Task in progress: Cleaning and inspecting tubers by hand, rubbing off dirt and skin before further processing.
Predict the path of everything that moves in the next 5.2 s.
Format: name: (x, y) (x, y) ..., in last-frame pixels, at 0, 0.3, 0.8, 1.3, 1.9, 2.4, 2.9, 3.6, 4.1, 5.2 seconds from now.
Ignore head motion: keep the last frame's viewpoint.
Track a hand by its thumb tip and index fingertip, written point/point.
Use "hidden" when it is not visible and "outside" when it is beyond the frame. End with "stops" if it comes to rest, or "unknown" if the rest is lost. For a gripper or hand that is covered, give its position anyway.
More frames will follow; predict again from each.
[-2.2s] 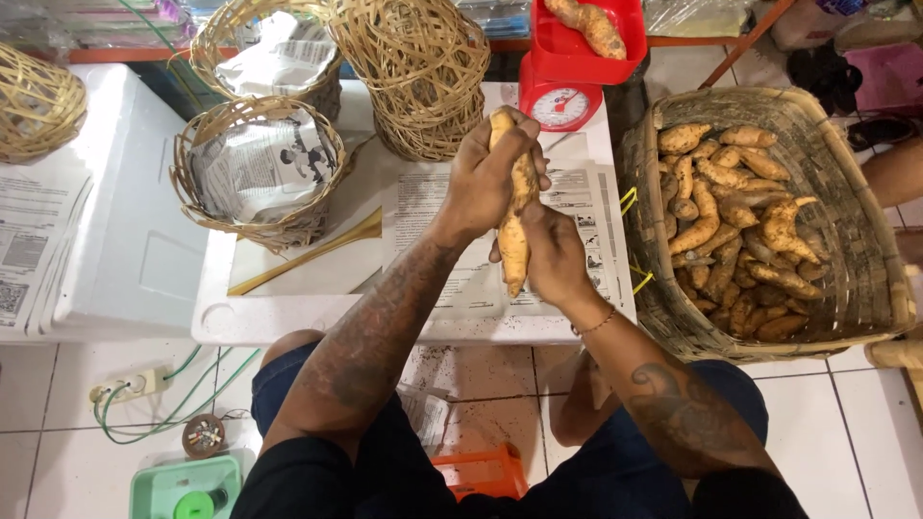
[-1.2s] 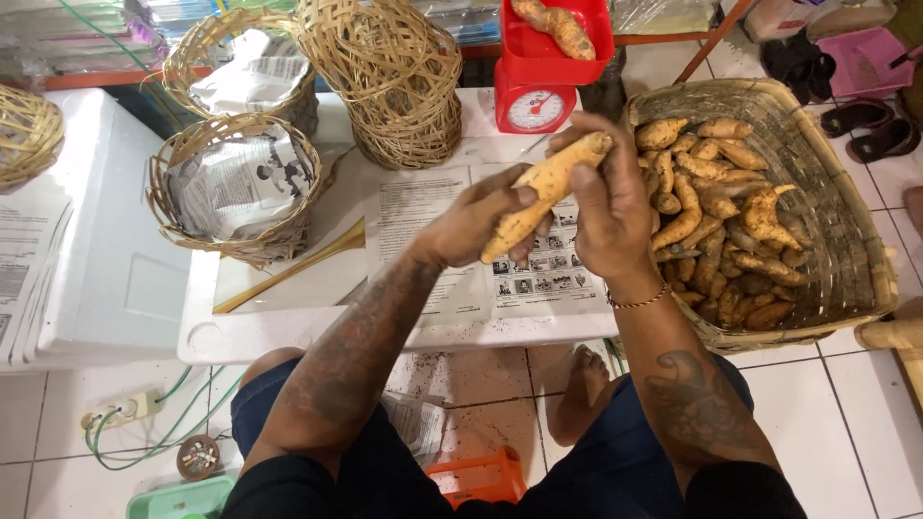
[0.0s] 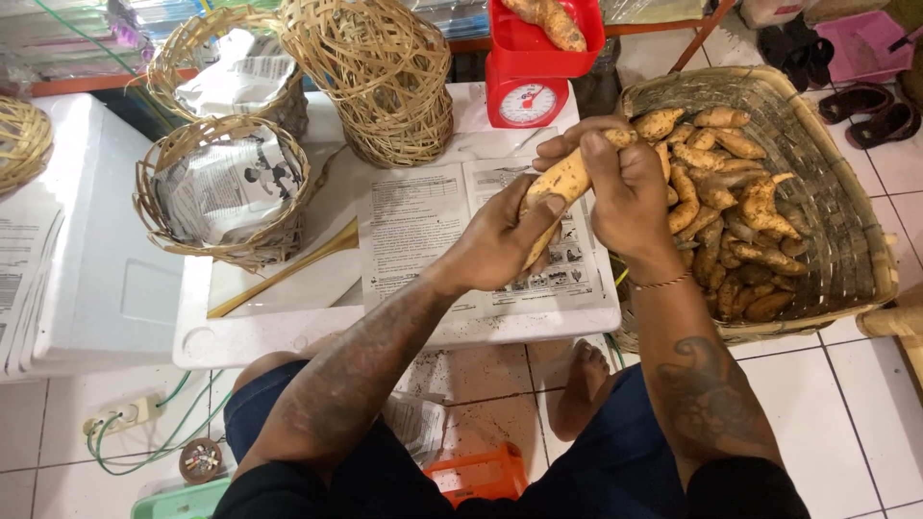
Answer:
long orange sweet potato: (567, 179) (551, 217) (569, 167) (549, 184) (571, 173) (570, 175) (571, 167) (551, 206) (553, 227) (574, 195)
left hand: (551, 203)/(564, 195) (530, 204)/(563, 246) (567, 201)/(551, 165) (552, 194)/(565, 199) (568, 210)/(546, 166) (568, 213)/(544, 168) (574, 204)/(557, 173) (550, 184)/(572, 195) (545, 200)/(568, 242) (556, 206)/(560, 212)
right hand: (596, 134)/(572, 136) (604, 181)/(564, 170) (598, 128)/(577, 124) (587, 148)/(572, 111) (637, 126)/(574, 132) (655, 138)/(575, 139) (628, 132)/(576, 117) (616, 136)/(582, 144) (631, 135)/(584, 182) (640, 129)/(583, 161)

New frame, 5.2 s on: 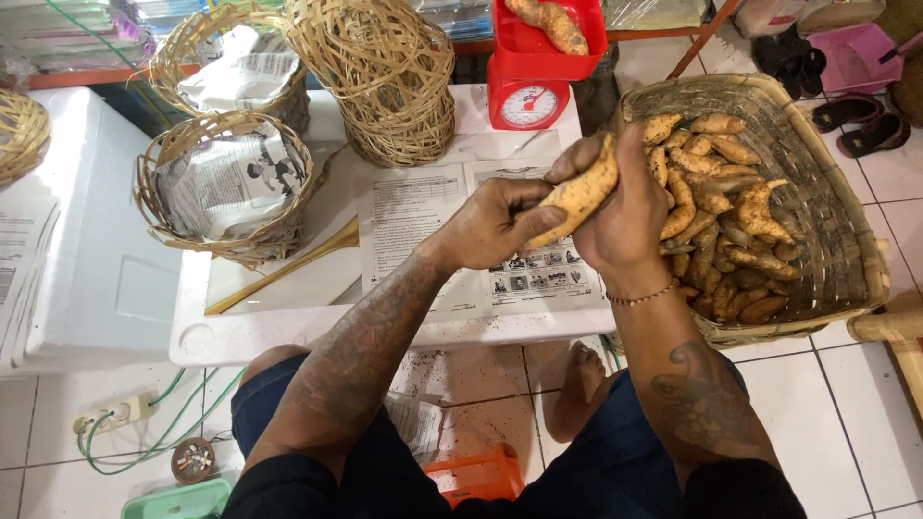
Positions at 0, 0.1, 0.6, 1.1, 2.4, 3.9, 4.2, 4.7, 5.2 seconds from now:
long orange sweet potato: (575, 196) (569, 190) (563, 198) (562, 186) (557, 199) (571, 184) (596, 197) (508, 129) (502, 119)
left hand: (557, 207)/(561, 213) (556, 200)/(560, 212) (547, 197)/(549, 234) (545, 191)/(549, 232) (548, 187)/(556, 235) (556, 217)/(548, 223) (568, 237)/(562, 221) (520, 157)/(476, 77) (520, 155)/(503, 104)
right hand: (642, 132)/(585, 162) (627, 141)/(579, 158) (609, 157)/(571, 169) (578, 170)/(553, 167) (600, 149)/(545, 144) (621, 144)/(579, 157) (671, 103)/(608, 168) (571, 157)/(553, 136) (556, 160)/(542, 154)

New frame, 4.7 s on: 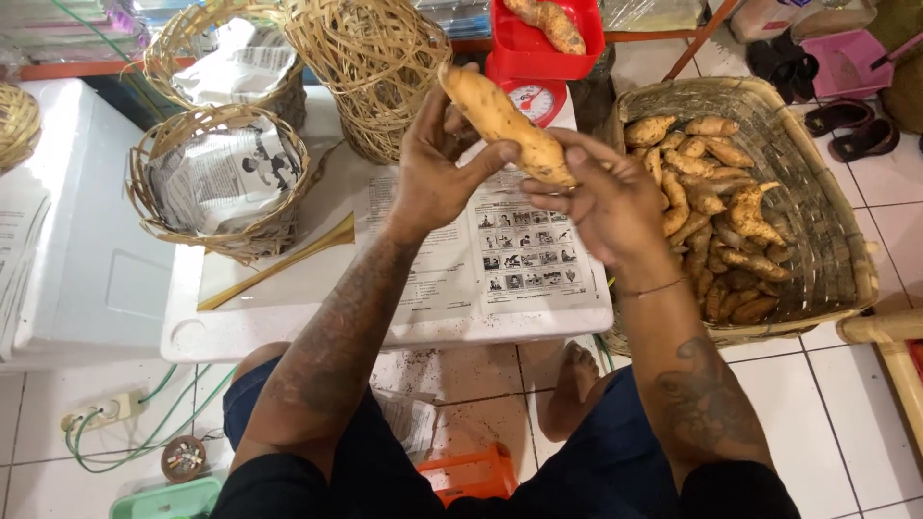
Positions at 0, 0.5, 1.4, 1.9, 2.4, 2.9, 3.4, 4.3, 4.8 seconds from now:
long orange sweet potato: (506, 125) (501, 115) (494, 128) (487, 132) (479, 142) (493, 146) (495, 145) (564, 178) (598, 181)
left hand: (517, 154)/(475, 73) (517, 151)/(501, 101) (498, 130)/(502, 110) (501, 138)/(500, 122) (480, 117)/(492, 117) (494, 127)/(506, 133) (503, 134)/(510, 134) (556, 193)/(563, 168) (569, 209)/(593, 215)
right hand: (568, 155)/(551, 134) (553, 157)/(540, 151) (519, 199)/(491, 161) (512, 202)/(486, 159) (494, 203)/(486, 151) (521, 185)/(488, 203) (506, 204)/(484, 207) (589, 131)/(570, 127) (638, 118)/(610, 151)

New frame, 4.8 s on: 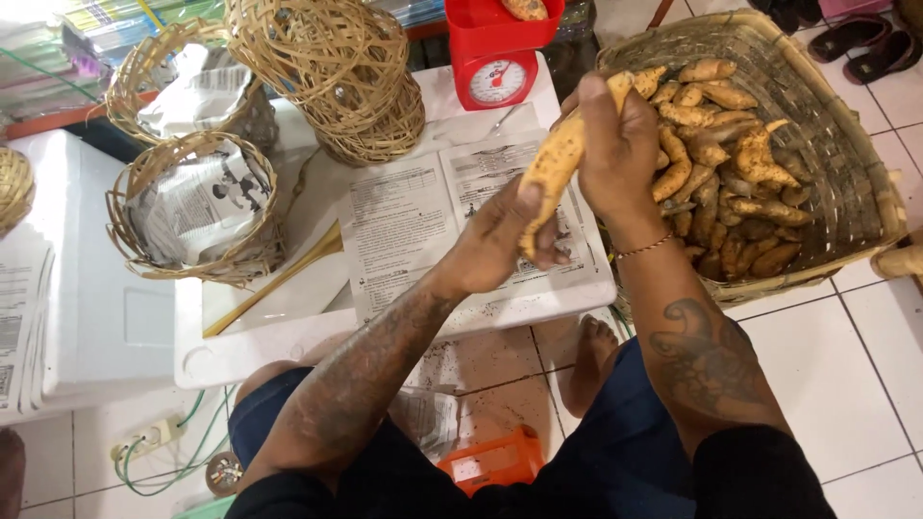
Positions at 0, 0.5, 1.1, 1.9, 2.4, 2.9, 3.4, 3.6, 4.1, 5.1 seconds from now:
long orange sweet potato: (561, 159) (588, 189) (576, 179) (565, 170) (563, 172) (544, 178) (556, 195) (558, 202) (530, 192) (544, 193)
left hand: (533, 193)/(564, 195) (556, 262)/(590, 224) (564, 232)/(555, 234) (553, 243)/(523, 237) (569, 239)/(517, 253) (548, 209)/(548, 226) (557, 285)/(575, 195) (562, 230)/(568, 229) (507, 172)/(546, 215) (552, 230)/(541, 215)
right hand: (591, 86)/(570, 125) (660, 92)/(632, 110) (588, 78)/(582, 100) (557, 99)/(564, 115) (585, 92)/(548, 132) (563, 106)/(537, 141) (569, 102)/(540, 141) (566, 116)/(539, 152) (532, 169)/(507, 152) (575, 94)/(537, 155)

